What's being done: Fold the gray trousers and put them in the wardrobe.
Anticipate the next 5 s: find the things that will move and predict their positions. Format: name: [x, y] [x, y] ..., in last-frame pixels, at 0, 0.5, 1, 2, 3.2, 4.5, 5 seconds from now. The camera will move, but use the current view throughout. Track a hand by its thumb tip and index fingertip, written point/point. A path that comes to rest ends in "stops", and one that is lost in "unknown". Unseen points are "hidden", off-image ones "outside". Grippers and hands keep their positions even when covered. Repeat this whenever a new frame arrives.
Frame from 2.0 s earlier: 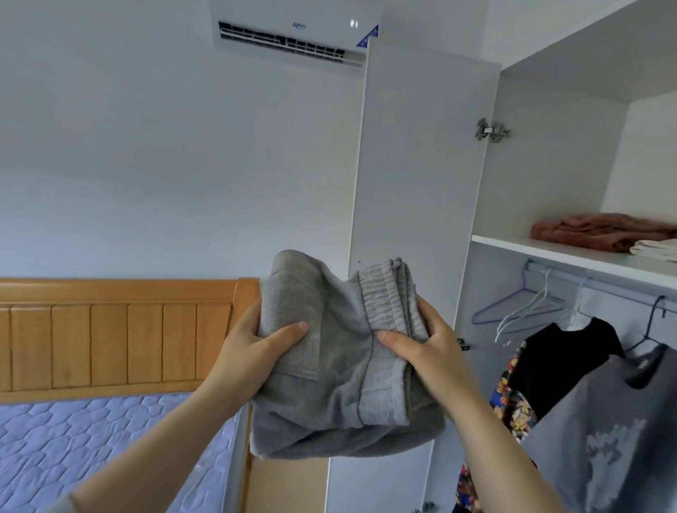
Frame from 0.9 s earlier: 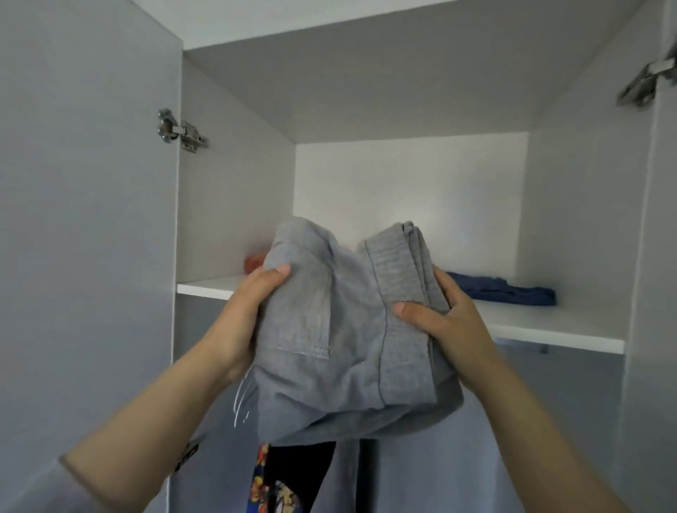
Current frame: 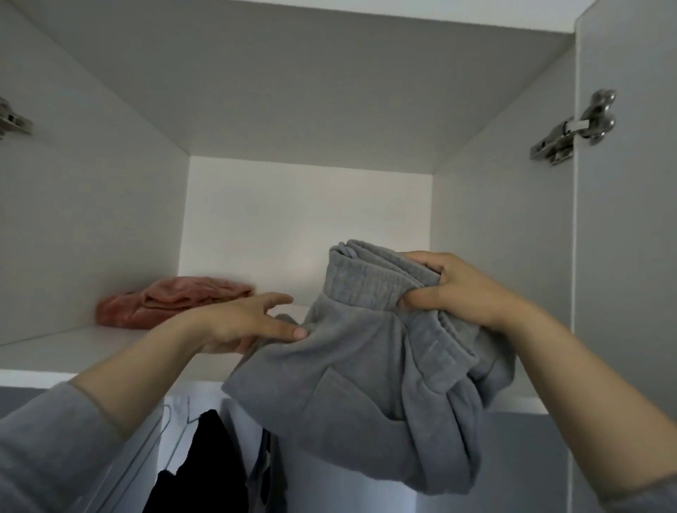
gray trousers: [376, 368] [363, 343] [396, 283] [405, 331] [403, 325] [396, 334] [394, 330]
left hand: [306, 342]/[300, 304] [319, 316]/[329, 298] [362, 246]/[366, 223] [387, 294]/[383, 286] [394, 307]/[376, 293] [385, 311]/[374, 318] [389, 328]/[380, 318]
right hand: [401, 302]/[381, 270] [389, 277]/[363, 241] [417, 248]/[414, 234] [429, 309]/[426, 318] [419, 314]/[418, 318] [417, 317]/[424, 317] [400, 314]/[398, 317]

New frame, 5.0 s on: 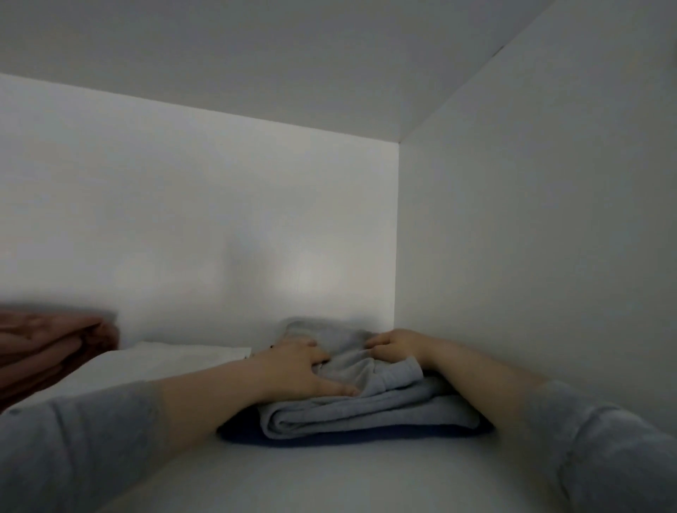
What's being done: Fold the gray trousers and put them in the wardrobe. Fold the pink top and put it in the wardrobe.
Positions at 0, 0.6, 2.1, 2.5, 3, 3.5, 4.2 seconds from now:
gray trousers: [365, 386] [384, 418] hidden hidden hidden hidden hidden
left hand: [363, 396]/[338, 363] [358, 437]/[353, 369] unknown
right hand: [369, 351]/[364, 353] [399, 358]/[396, 338] unknown

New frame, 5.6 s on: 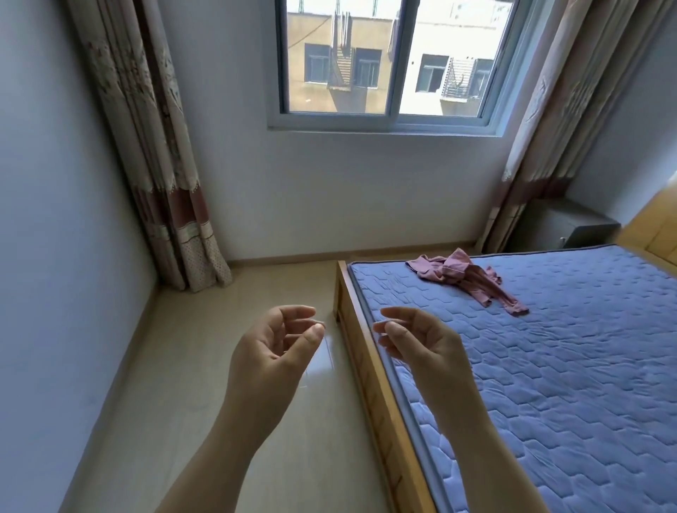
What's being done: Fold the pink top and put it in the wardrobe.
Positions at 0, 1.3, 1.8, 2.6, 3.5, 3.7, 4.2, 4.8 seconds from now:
pink pajama top: [463, 277] [463, 277] [463, 277] [463, 277] [463, 277] [463, 277] [463, 277] [445, 267]
left hand: [320, 330]/[317, 316] [351, 176]/[352, 173] [355, 155]/[356, 152] [405, 163]/[408, 161] [409, 226]/[411, 225] [408, 239]/[409, 239] [411, 259]/[408, 260] [409, 250]/[406, 250]
right hand: [389, 326]/[382, 315] [384, 191]/[383, 186] [380, 167]/[379, 164] [427, 177]/[427, 174] [428, 247]/[428, 245] [427, 258]/[429, 258] [428, 272]/[435, 275] [427, 266]/[427, 266]

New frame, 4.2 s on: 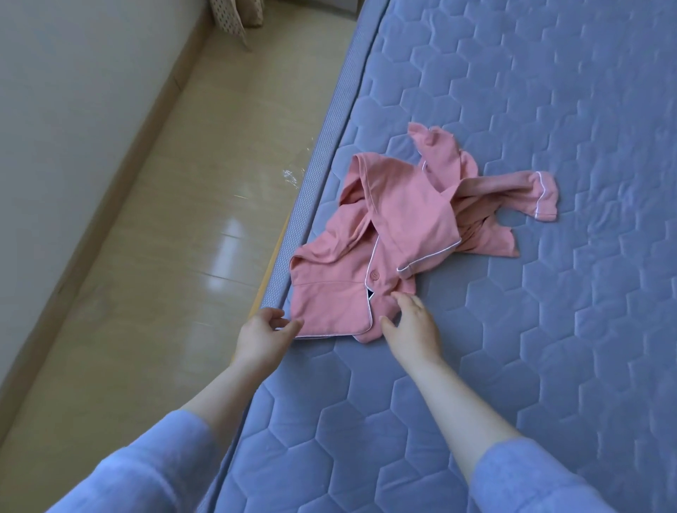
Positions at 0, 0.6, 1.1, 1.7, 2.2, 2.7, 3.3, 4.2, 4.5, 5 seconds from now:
pink pajama top: [397, 233] [398, 255] [440, 311] hidden hidden hidden hidden hidden hidden hidden
left hand: [299, 318]/[283, 312] [300, 347]/[286, 354] [291, 347]/[274, 308] unknown
right hand: [385, 316]/[392, 294] [401, 336]/[406, 344] [565, 329]/[548, 333] unknown

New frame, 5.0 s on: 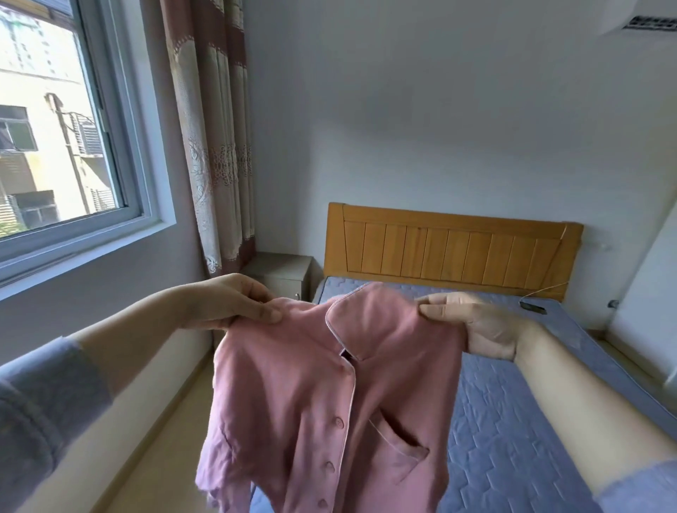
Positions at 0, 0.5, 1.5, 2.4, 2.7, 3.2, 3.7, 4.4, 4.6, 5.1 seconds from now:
pink pajama top: [338, 402] outside outside outside outside outside outside outside outside outside
left hand: [279, 325]/[282, 324] [310, 454]/[268, 450] outside [333, 440]/[319, 454] [332, 451]/[320, 461] [297, 512]/[292, 510] outside [241, 500]/[237, 501] [247, 511]/[242, 498] outside
right hand: [416, 313]/[403, 319] [544, 455]/[557, 451] outside [434, 461]/[439, 472] [429, 473]/[435, 480] outside/[369, 508] outside outside outside outside

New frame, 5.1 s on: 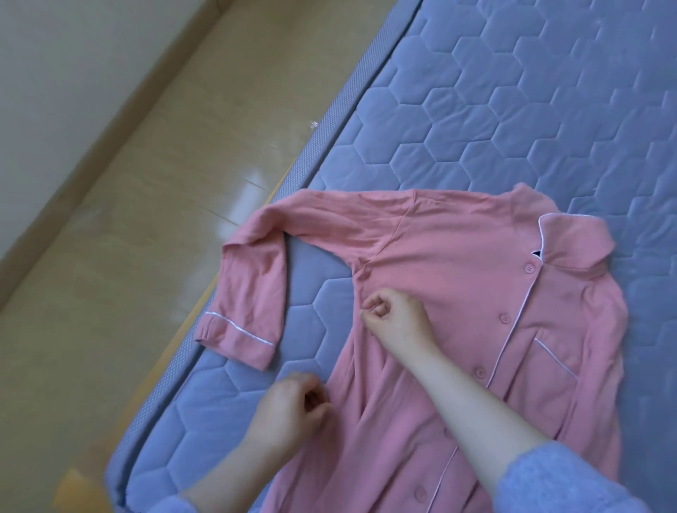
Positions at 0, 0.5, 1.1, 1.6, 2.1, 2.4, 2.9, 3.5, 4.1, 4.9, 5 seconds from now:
pink pajama top: [471, 354] [464, 363] [452, 375] [443, 357] [404, 319] [404, 303] [387, 282] [386, 271] [372, 237] [501, 337] [494, 347]
left hand: [326, 408]/[325, 405] [311, 419]/[309, 419] [286, 446]/[277, 458] [261, 305]/[260, 318] [162, 236]/[167, 211] [210, 239]/[214, 246] [255, 174]/[273, 185] [229, 132]/[234, 136] [168, 41]/[171, 51] [507, 268]/[519, 267] [512, 296]/[523, 292]
right hand: [362, 314]/[364, 310] [348, 330]/[359, 344] [341, 316]/[347, 329] [351, 236]/[350, 228] [324, 180]/[325, 181] [295, 198]/[302, 202] [275, 136]/[271, 122] [296, 114]/[288, 102] [299, 70]/[298, 69] [568, 189]/[538, 228] [541, 225]/[535, 258]

